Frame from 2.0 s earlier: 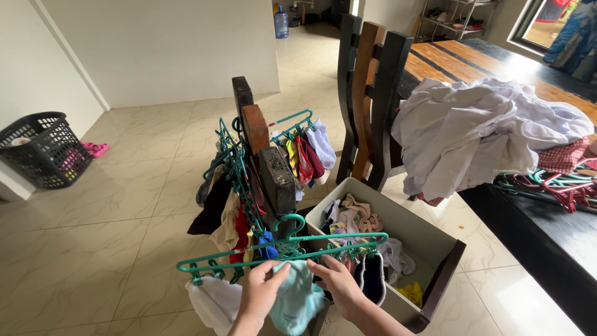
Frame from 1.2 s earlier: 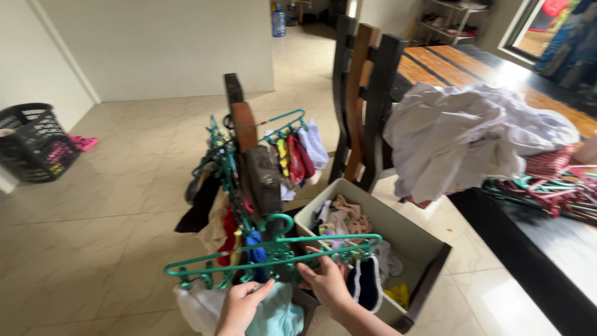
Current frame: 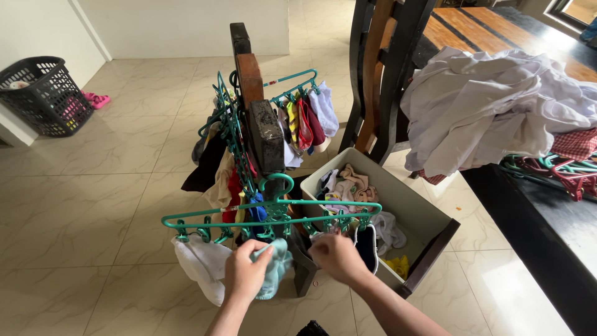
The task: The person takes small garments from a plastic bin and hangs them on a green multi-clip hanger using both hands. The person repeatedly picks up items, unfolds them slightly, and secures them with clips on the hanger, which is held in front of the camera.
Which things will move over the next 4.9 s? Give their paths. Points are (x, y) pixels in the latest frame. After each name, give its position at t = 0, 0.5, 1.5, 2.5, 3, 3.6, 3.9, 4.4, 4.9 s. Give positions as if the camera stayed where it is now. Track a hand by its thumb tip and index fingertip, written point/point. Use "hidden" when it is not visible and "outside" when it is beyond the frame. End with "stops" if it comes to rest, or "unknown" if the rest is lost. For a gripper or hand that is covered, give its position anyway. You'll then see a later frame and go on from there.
mint green small garment: (273, 267) (319, 295) (313, 276) (314, 278) (315, 286) (314, 288) (309, 277) (321, 287) (320, 284)
left hand: (271, 249)/(266, 249) (311, 263)/(309, 267) (309, 249)/(308, 251) (312, 246)/(305, 250) (308, 252)/(307, 255) (305, 254)/(308, 257) (308, 252)/(306, 250) (315, 259)/(312, 258) (314, 253)/(310, 250)
right hand: (311, 249)/(312, 250) (354, 235)/(359, 225) (323, 221)/(317, 222) (338, 222)/(322, 226) (340, 223)/(326, 227) (337, 231)/(330, 219) (347, 228)/(332, 221) (340, 234)/(330, 231) (338, 235)/(328, 236)

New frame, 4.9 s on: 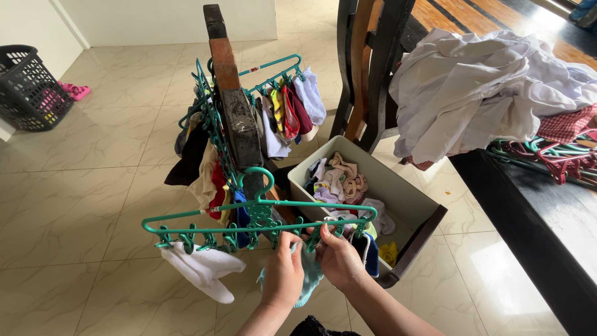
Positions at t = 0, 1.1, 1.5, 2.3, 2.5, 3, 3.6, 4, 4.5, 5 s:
mint green small garment: (308, 275) (302, 238) stops
yellow small garment: (387, 252) (387, 252) (387, 252) (387, 252) (382, 257) (377, 258) (391, 245) (432, 200) (406, 208) (326, 242)
left hand: (301, 244)/(297, 242) (319, 275)/(314, 274) (372, 258)/(371, 257) (375, 267)/(376, 263) (368, 279)/(366, 275) (368, 284)/(365, 273) (382, 267)/(385, 257) (428, 227)/(425, 221) (395, 221)/(392, 220) (307, 255)/(303, 261)
right hand: (326, 225)/(315, 227) (354, 250)/(356, 245) (401, 238)/(396, 233) (417, 252)/(407, 245) (421, 251)/(412, 245) (422, 250)/(412, 243) (426, 256)/(417, 242) (435, 217)/(417, 220) (412, 209)/(396, 198) (361, 234)/(359, 236)

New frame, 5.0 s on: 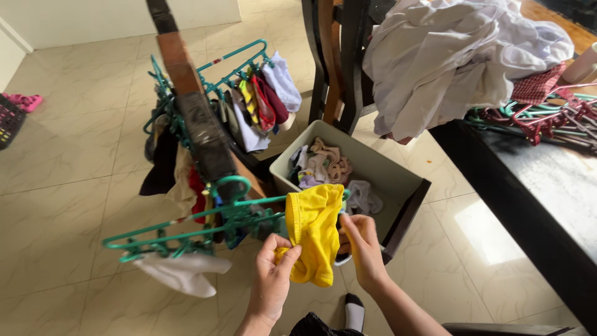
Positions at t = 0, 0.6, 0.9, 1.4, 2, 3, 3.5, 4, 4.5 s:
green multi-clip hanger: (233, 215) (233, 215) (233, 215) (233, 215) (245, 215) (243, 221) (242, 220) stops
yellow small garment: (313, 232) (293, 262) (320, 278) (292, 269) (302, 284) (299, 272) (301, 271) (314, 280) (319, 280)
left hand: (297, 248)/(294, 254) (259, 275)/(248, 264) (315, 282)/(304, 259) (283, 260)/(284, 255) (300, 264)/(301, 265) (296, 244)/(288, 245) (296, 235)/(291, 237) (309, 234)/(315, 224) (307, 220)/(312, 232)
right hand: (347, 218)/(345, 220) (322, 247)/(316, 245) (325, 248)/(310, 250) (313, 225)/(304, 210) (315, 214)/(297, 218) (314, 217)/(303, 216) (313, 228)/(305, 220) (318, 252)/(315, 232) (321, 252)/(318, 242)

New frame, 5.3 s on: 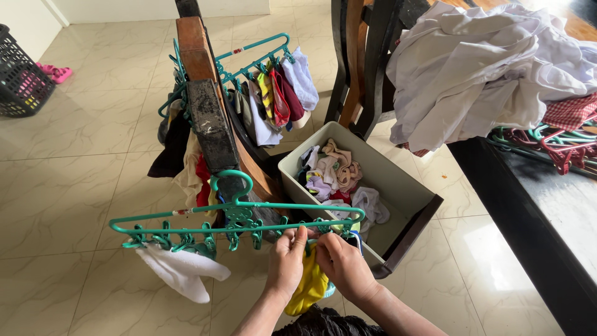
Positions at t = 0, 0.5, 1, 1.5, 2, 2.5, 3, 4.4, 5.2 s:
yellow small garment: (309, 280) (310, 265) (280, 255) (295, 250) stops
white printed sock: hidden hidden hidden hidden hidden (336, 211) (336, 211) (345, 210) (392, 204)
left hand: (303, 227)/(313, 235) (304, 262)/(302, 249) (267, 268)/(255, 255) (267, 281)/(259, 262) (294, 271)/(291, 262) (365, 253)/(361, 250) (369, 241)/(353, 229) (355, 234)/(342, 224) (402, 223)/(387, 200)
right hand: (317, 253)/(321, 248) (325, 238)/(329, 234) (320, 242)/(340, 212) (334, 239)/(333, 240) (339, 250)/(345, 235) (391, 227)/(384, 224) (401, 233)/(389, 225) (393, 241)/(386, 239) (403, 203)/(386, 202)

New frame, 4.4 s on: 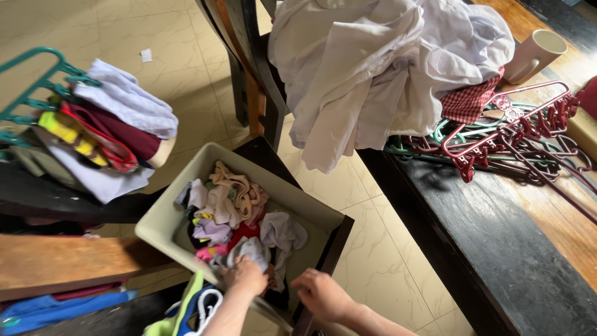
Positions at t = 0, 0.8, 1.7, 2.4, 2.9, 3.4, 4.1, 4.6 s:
white printed sock: (247, 254) (251, 311) outside outside outside outside outside outside
left hand: (266, 279)/(251, 267) outside/(252, 294) outside outside outside outside outside outside
right hand: (302, 292)/(296, 288) (276, 289)/(259, 285) outside outside outside outside outside outside

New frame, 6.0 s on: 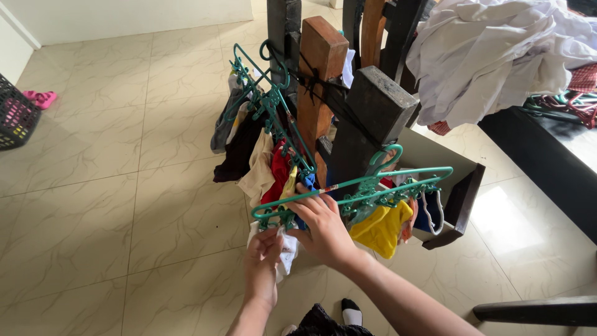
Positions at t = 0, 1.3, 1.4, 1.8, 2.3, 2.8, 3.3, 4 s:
white printed sock: (285, 250) (287, 261) (288, 263) (285, 264) (273, 277) (267, 279) (275, 277) (265, 278)
left hand: (281, 241)/(278, 233) (288, 249)/(275, 244) (286, 245)/(282, 248) (284, 251)/(281, 251) (245, 261)/(251, 263) (258, 250)/(260, 251) (265, 248)/(268, 252) (259, 248)/(255, 246)
right hand: (290, 233)/(286, 202) (292, 246)/(291, 244) (294, 244)/(291, 237) (297, 221)/(283, 225) (302, 217)/(287, 221) (273, 241)/(275, 218) (265, 229)/(270, 217) (260, 233)/(264, 218)

